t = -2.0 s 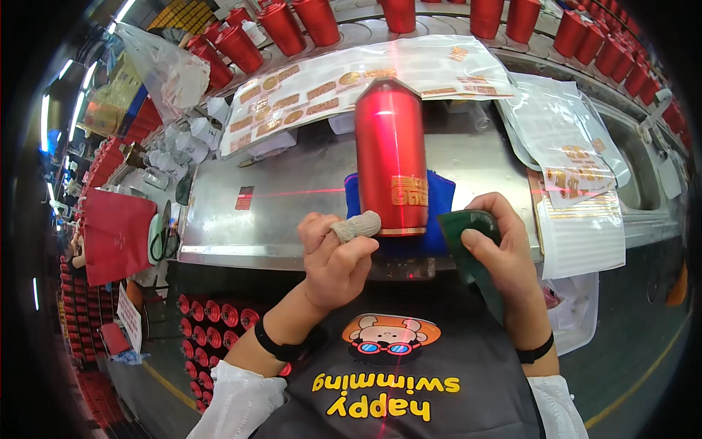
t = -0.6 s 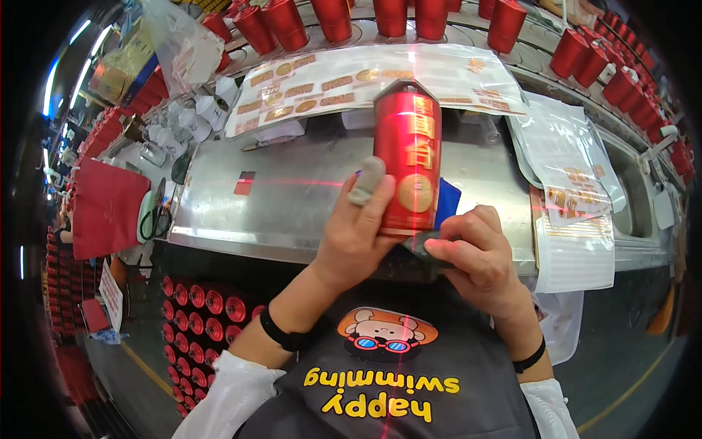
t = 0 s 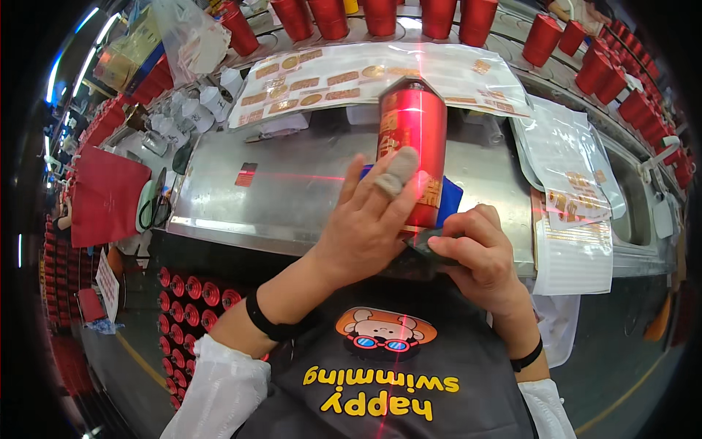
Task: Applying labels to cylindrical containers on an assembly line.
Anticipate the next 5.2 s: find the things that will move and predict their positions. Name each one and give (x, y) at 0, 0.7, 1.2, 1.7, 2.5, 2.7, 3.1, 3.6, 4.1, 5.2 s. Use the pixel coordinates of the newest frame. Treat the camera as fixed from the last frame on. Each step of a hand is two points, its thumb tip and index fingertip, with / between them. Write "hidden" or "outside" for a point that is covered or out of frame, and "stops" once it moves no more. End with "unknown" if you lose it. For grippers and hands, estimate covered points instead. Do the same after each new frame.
dark green scraper: (426, 244) (428, 243) (431, 244) (450, 207) (454, 231) (448, 229) (443, 219) (460, 221) (464, 209) (459, 213)
left hand: (406, 228)/(414, 172) (399, 232)/(392, 173) (410, 231)/(408, 171) (402, 234)/(383, 171) (397, 237)/(367, 174) (395, 235)/(366, 174) (399, 242)/(369, 176) (414, 216)/(375, 146) (408, 207)/(379, 147) (404, 237)/(371, 160)
right hand: (444, 264)/(438, 247) (444, 264)/(437, 246) (444, 264)/(438, 245) (455, 228)/(456, 210) (458, 242)/(458, 225) (456, 248)/(454, 233) (453, 245)/(447, 228) (455, 235)/(459, 214) (449, 220)/(456, 208) (461, 196)/(458, 195)

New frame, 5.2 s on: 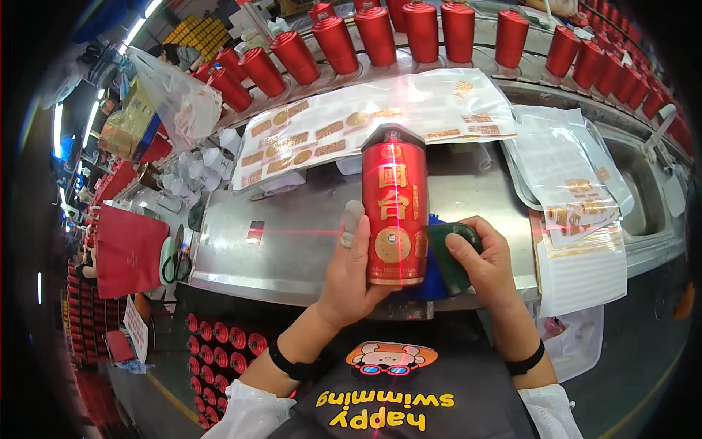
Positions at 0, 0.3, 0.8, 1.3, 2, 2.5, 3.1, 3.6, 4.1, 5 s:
red bottle with full gold labels: (395, 211) (393, 210) (395, 207) (394, 204) (397, 210) (344, 231) (198, 304) (239, 407) (300, 437) outside
dark green scraper: (451, 252) (446, 255) (446, 255) (451, 250) (439, 160) hidden hidden hidden hidden hidden
left hand: (400, 282)/(359, 215) (398, 280)/(376, 223) (387, 281)/(398, 227) (391, 281)/(406, 226) (380, 131)/(406, 142) (312, 205)/(327, 196) (158, 304)/(176, 289) (214, 409)/(212, 411) outside outside
right hand: (450, 237)/(449, 235) (445, 238)/(446, 237) (444, 238)/(446, 238) (444, 234)/(447, 232) (426, 144)/(430, 134) (405, 17)/(418, 13) (434, 82)/(426, 68) (430, 206)/(424, 193) (423, 168)/(419, 155) (391, 88)/(393, 76)

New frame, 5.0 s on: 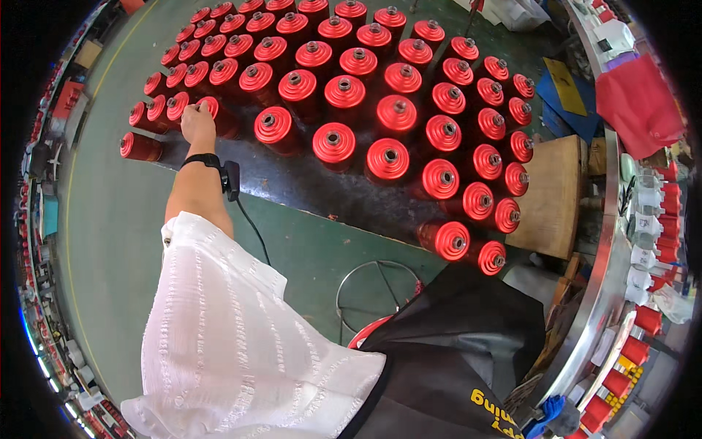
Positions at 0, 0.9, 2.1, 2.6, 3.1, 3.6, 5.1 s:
red bottle: hidden outside (555, 418) (561, 431) (558, 423) stops
left hand: (205, 101)/(196, 106) (501, 117)/(506, 87) (570, 431)/(569, 410) (556, 436)/(565, 423) (560, 427)/(569, 412) stops

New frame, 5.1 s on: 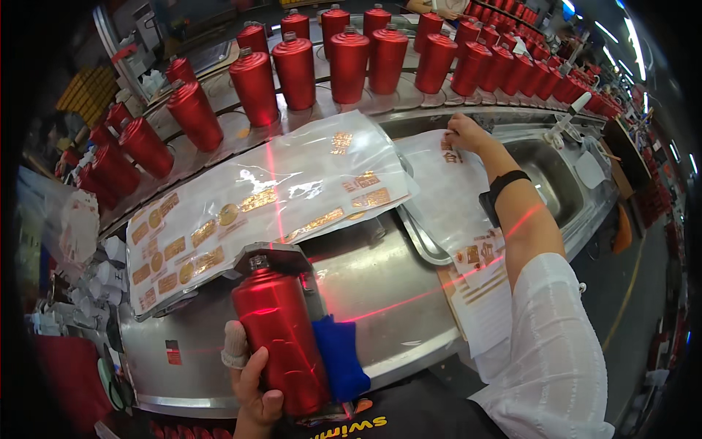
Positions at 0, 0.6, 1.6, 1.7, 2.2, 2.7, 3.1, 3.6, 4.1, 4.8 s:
gold character decal: (450, 150) (451, 147) (455, 142) (462, 143) (464, 141) (456, 142) (454, 142) (403, 128) (271, 138) (246, 193)
left hand: (274, 396)/(263, 349) (280, 394)/(267, 347) (275, 393)/(263, 343) (276, 391)/(264, 341) (275, 390)/(263, 341) (272, 392)/(260, 343) (272, 396)/(260, 348) (276, 389)/(265, 342) (291, 385)/(281, 343) (321, 393)/(251, 335)
right hand: (445, 138)/(450, 134) (446, 135)/(452, 133) (456, 131)/(458, 127) (461, 130)/(465, 128) (473, 124)/(477, 129) (465, 130)/(460, 124) (456, 129)/(455, 124) (419, 113)/(424, 110) (297, 120)/(305, 120) (308, 145)/(311, 136)

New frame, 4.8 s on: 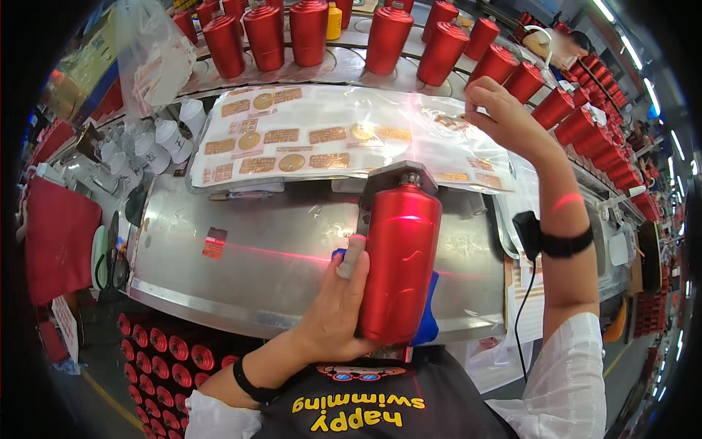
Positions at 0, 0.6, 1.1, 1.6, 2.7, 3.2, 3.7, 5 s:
red bottle: (399, 261) (412, 264) (407, 260) (406, 260) (407, 260) (409, 258) (408, 257) (398, 279)
gold character decal: (452, 123) (427, 250) (411, 239) (411, 237) (410, 237) (407, 235) (408, 234) hidden
left hand: (391, 333)/(364, 249) (401, 297)/(367, 217) (415, 261)/(370, 203) (412, 257)/(371, 202) (408, 251)/(370, 201) (412, 254)/(374, 199) (404, 251)/(372, 200) (315, 338)/(311, 320)
right hand: (469, 116)/(476, 111) (444, 209)/(453, 200) (426, 198)/(435, 194) (423, 195)/(433, 191) (430, 185)/(430, 178) (419, 265)/(442, 203) (425, 262)/(439, 203) (426, 200)/(417, 179)

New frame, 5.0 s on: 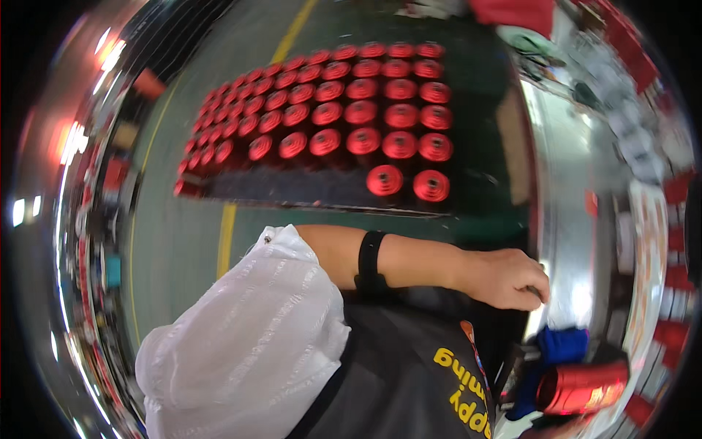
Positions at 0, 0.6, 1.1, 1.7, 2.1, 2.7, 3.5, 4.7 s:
red bottle with full gold labels: (259, 151) (259, 151) (259, 151) (259, 151) (259, 151) (198, 166) (195, 139) (569, 122)
left hand: (531, 309)/(537, 300) (356, 228)/(357, 231) (319, 226)/(321, 226) (261, 193)/(263, 194) (235, 177)/(233, 174) (232, 149)/(227, 149) (190, 114)/(182, 112) (643, 122)/(634, 104)
right hand: (586, 381)/(593, 370) (592, 325)/(598, 317) (590, 323)/(597, 314) (591, 309)/(599, 298) (597, 316)/(606, 304) (600, 359)/(609, 349) (604, 398)/(611, 384) (560, 415)/(571, 402)

